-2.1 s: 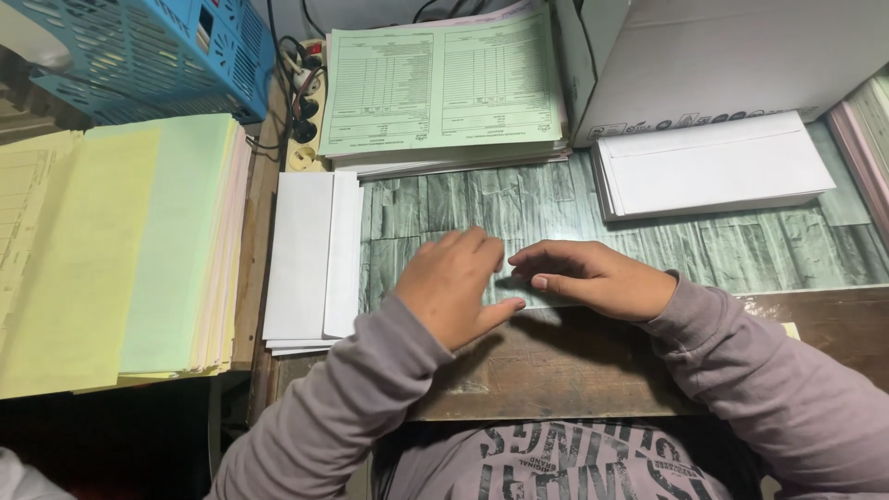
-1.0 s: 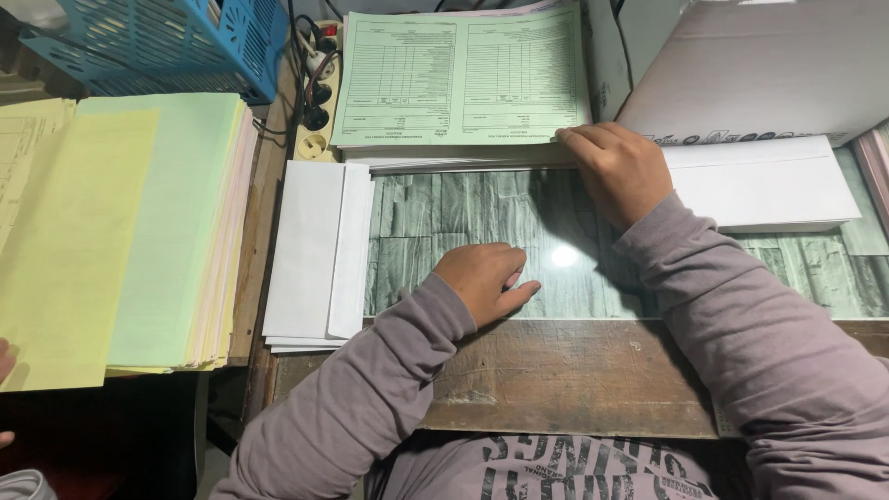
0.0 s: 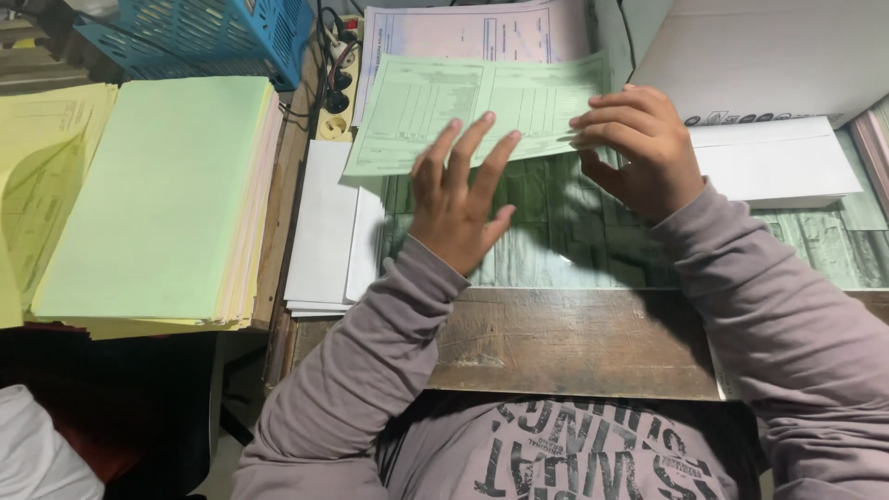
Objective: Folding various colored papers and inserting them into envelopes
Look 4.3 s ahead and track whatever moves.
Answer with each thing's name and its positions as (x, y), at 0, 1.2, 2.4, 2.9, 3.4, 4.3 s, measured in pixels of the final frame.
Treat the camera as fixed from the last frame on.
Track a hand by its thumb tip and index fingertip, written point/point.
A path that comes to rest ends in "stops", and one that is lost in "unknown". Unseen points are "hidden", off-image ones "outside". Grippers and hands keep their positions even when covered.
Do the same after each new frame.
green printed paper form: (479, 114) (536, 262) (529, 262) (529, 268) (525, 261) (524, 262)
left hand: (511, 210)/(514, 137) (540, 322)/(545, 229) (379, 252)/(423, 203) (525, 307)/(514, 227) (520, 305)/(514, 221) (521, 310)/(513, 204)
right hand: (574, 145)/(579, 142) (601, 217)/(612, 177) (531, 288)/(522, 231) (580, 232)/(585, 170) (633, 224)/(640, 196) (617, 234)/(637, 192)

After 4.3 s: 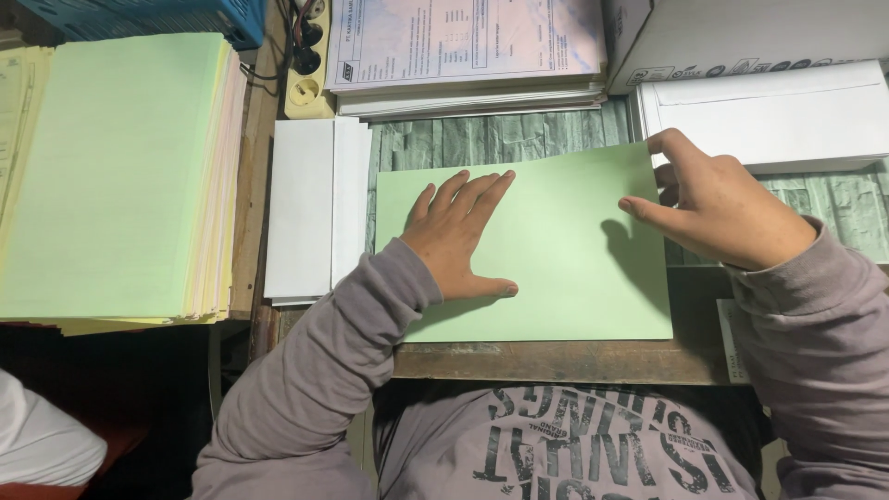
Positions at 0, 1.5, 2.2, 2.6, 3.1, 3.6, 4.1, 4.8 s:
green printed paper form: (520, 247) (487, 249) (487, 248) (486, 249) (479, 248) (483, 248) stops
left hand: (518, 293)/(509, 175) (523, 276)/(506, 177) (519, 283)/(503, 183) stops
right hand: (625, 209)/(648, 159) (540, 280)/(525, 198) (534, 279)/(522, 200) (526, 276)/(525, 194) (544, 364)/(548, 253) (526, 241)/(551, 151) (604, 457)/(599, 376) (570, 227)/(601, 130)

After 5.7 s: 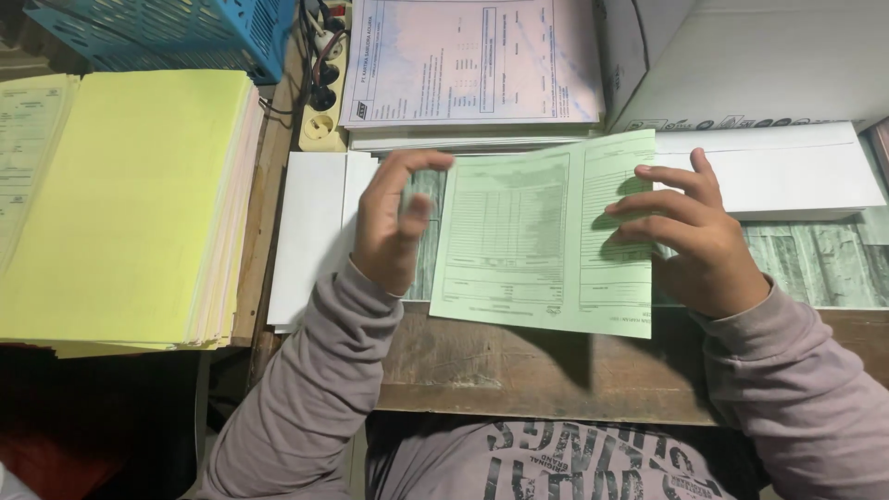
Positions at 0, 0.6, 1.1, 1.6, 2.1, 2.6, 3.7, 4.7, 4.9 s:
green printed paper form: (545, 239) (529, 265) (510, 255) (513, 258) (505, 264) stops
left hand: (418, 205)/(447, 166) (513, 295)/(498, 252) (477, 277)/(498, 222) (483, 272)/(496, 228) (514, 287)/(507, 209) (512, 277)/(507, 208) (515, 294)/(510, 215) (507, 354)/(512, 213) (515, 354)/(510, 213)
right hand: (647, 236)/(621, 239) (574, 270)/(566, 236) (560, 279)/(554, 214) (581, 275)/(536, 237) (543, 299)/(525, 247) (547, 302)/(541, 224) (542, 306)/(547, 223) (589, 409)/(566, 380) (554, 267)/(546, 216)

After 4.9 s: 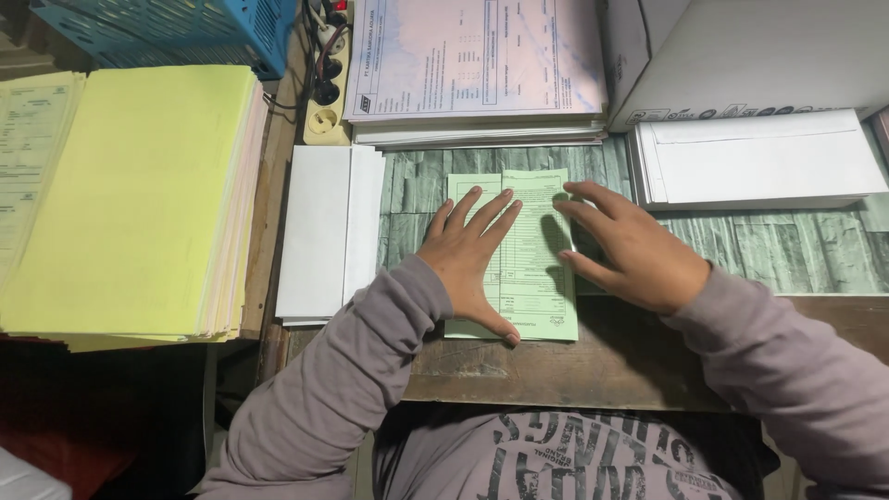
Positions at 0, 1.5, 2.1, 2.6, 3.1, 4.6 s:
green printed paper form: (510, 256) (522, 242) (529, 242) (537, 242) (549, 243) (548, 246)
left hand: (524, 343)/(517, 204) (543, 258)/(497, 157) (488, 210)/(461, 174) (500, 203)/(508, 191) (546, 244)/(542, 170) (557, 278)/(545, 199)
right hand: (561, 258)/(552, 207) (564, 244)/(590, 161) (594, 255)/(572, 252) (561, 267)/(557, 232) (563, 270)/(557, 232) (571, 276)/(563, 229)

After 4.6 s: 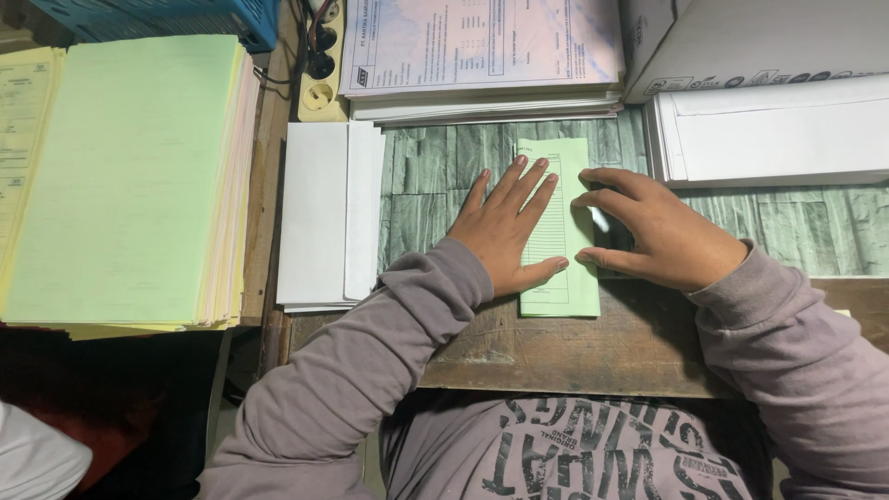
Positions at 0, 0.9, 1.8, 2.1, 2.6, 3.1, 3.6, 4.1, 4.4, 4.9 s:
green printed paper form: (557, 228) (558, 231) (555, 234) (558, 231) (554, 229) (567, 228) (583, 230) (589, 300) stops
white envelope with patterned flap: (788, 128) (788, 128) (788, 128) (788, 128) (788, 128) (821, 131) (807, 125) (577, 178) (556, 217) (550, 217)
left hand: (566, 261)/(555, 178) (561, 269)/(548, 185) (570, 302)/(535, 215) (569, 382)/(537, 277) (546, 254)/(502, 260) (560, 260)/(539, 249) (565, 260)/(555, 240) (545, 223)/(558, 222) (554, 253)/(552, 234) (518, 222)/(514, 173)
right hand: (582, 260)/(574, 210) (578, 202)/(541, 159) (544, 195)/(514, 149) (546, 195)/(515, 150) (531, 196)/(518, 140) (754, 222)/(754, 137) (817, 117)/(822, 112) (594, 246)/(606, 183) (586, 266)/(569, 147) (558, 227)/(548, 201)

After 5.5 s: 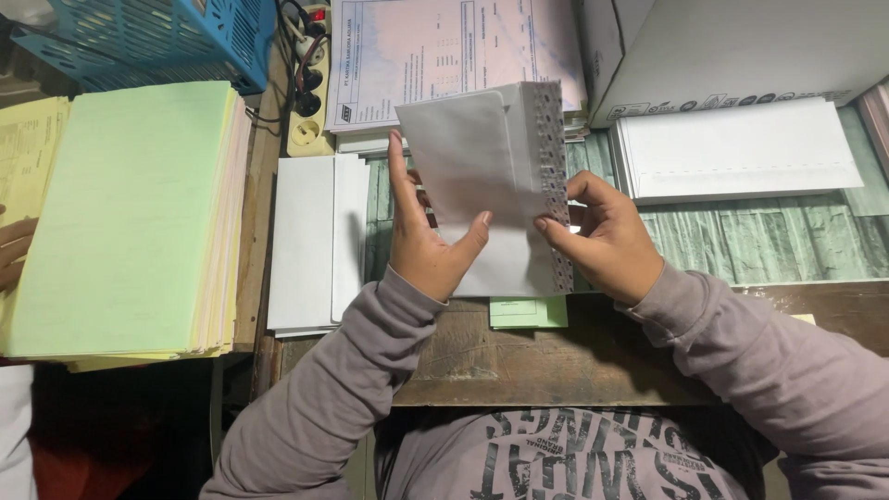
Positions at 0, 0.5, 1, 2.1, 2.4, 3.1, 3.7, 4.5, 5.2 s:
green printed paper form: (528, 306) (528, 306) (528, 306) (552, 279) (551, 282) (606, 189) (585, 188) (553, 200) (534, 215)
white envelope with patterned flap: (483, 194) (488, 212) (462, 199) (456, 189) (456, 188) (452, 182) (449, 181) (466, 190) (481, 207)
left hand: (484, 214)/(383, 129) (526, 244)/(415, 138) (466, 216)/(391, 131) (452, 197)/(401, 144) (450, 196)/(399, 142) (447, 186)/(389, 140) (477, 198)/(379, 133) (507, 222)/(406, 143) (469, 203)/(427, 143)
right hand: (540, 226)/(556, 213) (536, 234)/(540, 231) (558, 203)/(517, 223) (499, 287)/(511, 248) (523, 272)/(530, 260) (664, 146)/(562, 140) (584, 182)/(568, 145) (552, 213)/(545, 194) (542, 211)/(529, 204)

